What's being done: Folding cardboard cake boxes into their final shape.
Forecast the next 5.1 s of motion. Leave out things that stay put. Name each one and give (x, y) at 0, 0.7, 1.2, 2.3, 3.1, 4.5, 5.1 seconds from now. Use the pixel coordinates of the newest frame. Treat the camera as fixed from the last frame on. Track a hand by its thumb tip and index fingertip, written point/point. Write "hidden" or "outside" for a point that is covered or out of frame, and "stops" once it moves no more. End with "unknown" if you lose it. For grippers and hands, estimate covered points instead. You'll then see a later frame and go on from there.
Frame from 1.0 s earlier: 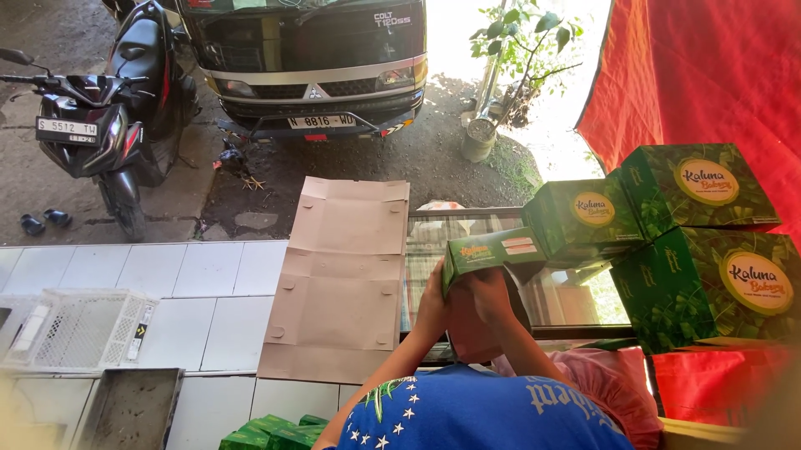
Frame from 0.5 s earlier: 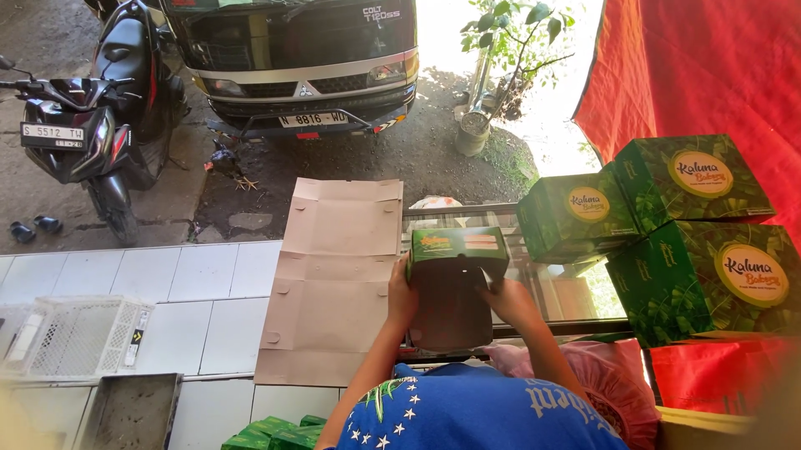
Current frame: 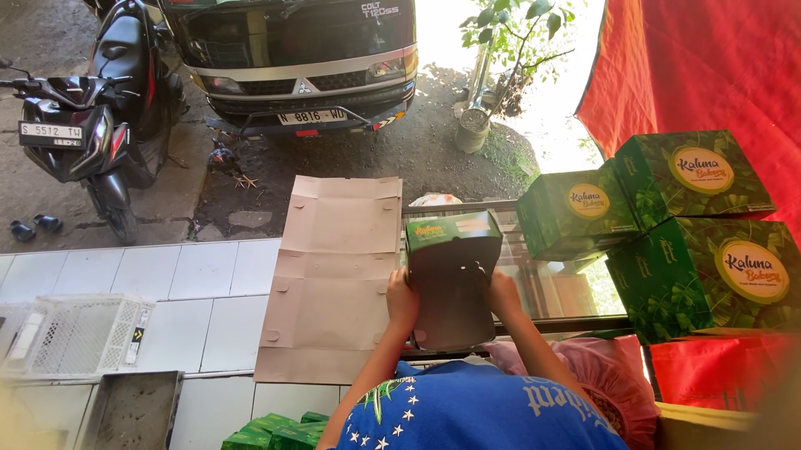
green Kaluna Bakery cake box: (452, 275) (461, 301) (465, 301) (466, 307) (464, 298) stops
left hand: (410, 276)/(409, 269) (414, 283)/(420, 266) (420, 286)/(422, 264) (432, 293)/(417, 289) (437, 295)/(415, 281) (441, 311)/(421, 286) (440, 318)/(420, 296)
right hand: (478, 273)/(482, 271) (486, 288)/(491, 279) (491, 288)/(494, 277) (508, 294)/(500, 285) (504, 290)/(497, 277) (493, 300)/(492, 285) (488, 306)/(490, 290)

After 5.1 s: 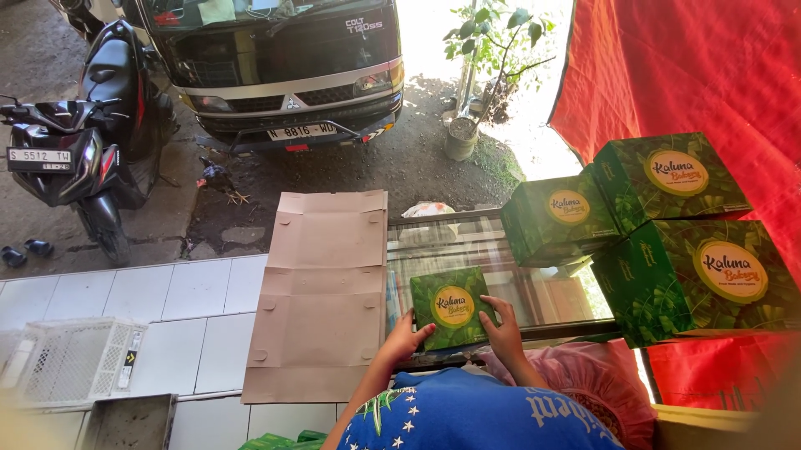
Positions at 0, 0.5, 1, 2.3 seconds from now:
green Kaluna Bakery cake box: (452, 309) (455, 309) (449, 285) (581, 208)
left hand: (434, 327)/(414, 305) (433, 327)/(420, 312) (432, 314)/(408, 294) (389, 318)/(363, 299)
right hand: (481, 314)/(483, 297) (486, 313)/(487, 297) (487, 311)/(475, 307) (607, 223)/(594, 226)

